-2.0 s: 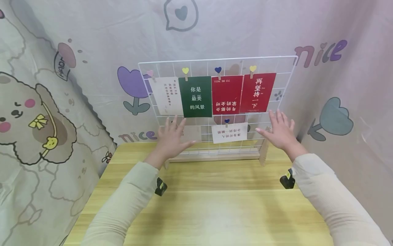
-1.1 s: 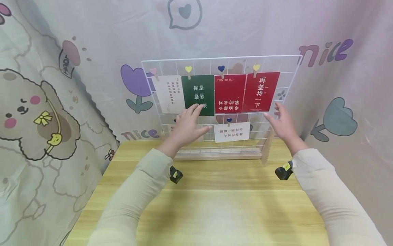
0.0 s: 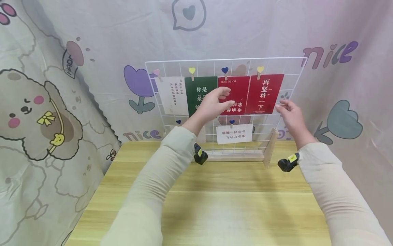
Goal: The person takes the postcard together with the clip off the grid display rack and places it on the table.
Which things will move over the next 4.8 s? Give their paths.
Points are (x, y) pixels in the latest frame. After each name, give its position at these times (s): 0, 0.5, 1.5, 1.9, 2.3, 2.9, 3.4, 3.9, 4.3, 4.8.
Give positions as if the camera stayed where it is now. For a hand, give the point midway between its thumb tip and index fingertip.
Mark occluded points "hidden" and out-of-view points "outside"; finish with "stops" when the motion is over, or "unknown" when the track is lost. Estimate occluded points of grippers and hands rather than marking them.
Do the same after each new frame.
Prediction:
left hand: (230, 96) (246, 82) (260, 67) (260, 65) (262, 66) (260, 66) (260, 67) (260, 65) (257, 62) (254, 70)

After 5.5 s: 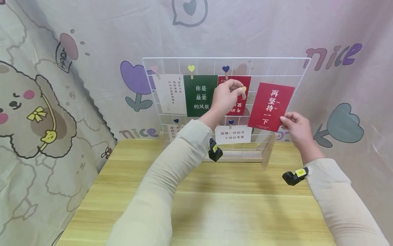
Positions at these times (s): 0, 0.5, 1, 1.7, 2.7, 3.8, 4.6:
red postcard with vertical text 再坚持一下: (271, 107) (274, 113) (274, 120) (275, 133) (275, 145) (274, 164) (273, 176)
yellow heart clip: (244, 92) (226, 100) (210, 110) (184, 128) (157, 152) (149, 173) (148, 181)
left hand: (241, 87) (223, 96) (206, 107) (179, 127) (151, 151) (142, 173) (140, 182)
right hand: (279, 116) (282, 123) (282, 130) (284, 142) (287, 157) (284, 174) (283, 185)

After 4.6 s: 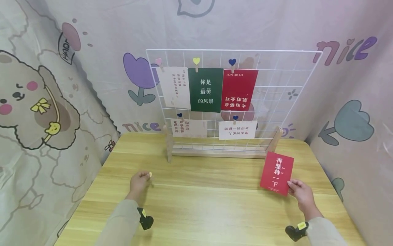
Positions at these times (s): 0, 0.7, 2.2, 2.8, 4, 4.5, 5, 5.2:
red postcard with vertical text 再坚持一下: (276, 174) (276, 180) (276, 186) stops
left hand: (143, 176) (143, 179) (146, 181) (146, 182) (142, 181) (143, 173) (153, 162) (157, 158)
right hand: (287, 182) (286, 190) (289, 196) (288, 196) (291, 195) (288, 184) (277, 171) (275, 167)

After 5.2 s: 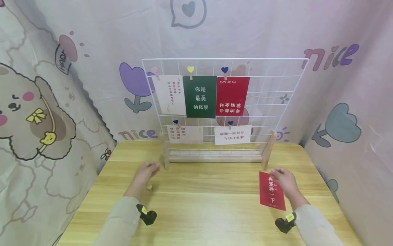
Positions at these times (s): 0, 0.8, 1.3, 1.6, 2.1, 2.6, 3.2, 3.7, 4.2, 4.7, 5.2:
left hand: (154, 164) (168, 147) (178, 137) (184, 129) (192, 114) (199, 102) (204, 90) (209, 79) (215, 69) (216, 65) (220, 63)
right hand: (270, 170) (260, 151) (258, 141) (257, 135) (254, 128) (254, 120) (251, 115) (247, 110) (245, 106) (244, 103) (241, 102)

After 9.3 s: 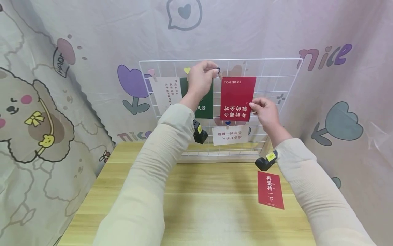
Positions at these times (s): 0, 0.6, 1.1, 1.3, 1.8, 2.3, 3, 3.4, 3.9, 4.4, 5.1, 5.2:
red postcard with text 考的都会 蒙的全对: (237, 98) (240, 105) (240, 111) (243, 115) (247, 124) (255, 137) (253, 154) (252, 161) (249, 170) (241, 176) (239, 178) (239, 179)
dark blue heart clip: (219, 72) (216, 78) (209, 87) (203, 93) (188, 110) (176, 130) (164, 157) (156, 171) (149, 187) (141, 195) stops
left hand: (214, 68) (211, 73) (204, 82) (198, 89) (182, 106) (170, 127) (158, 155) (150, 172) (143, 188) (135, 197) (133, 199) (133, 199)
right hand: (248, 102) (250, 108) (250, 115) (253, 119) (257, 129) (265, 143) (264, 161) (263, 168) (258, 176) (251, 180) (248, 182) (248, 183)

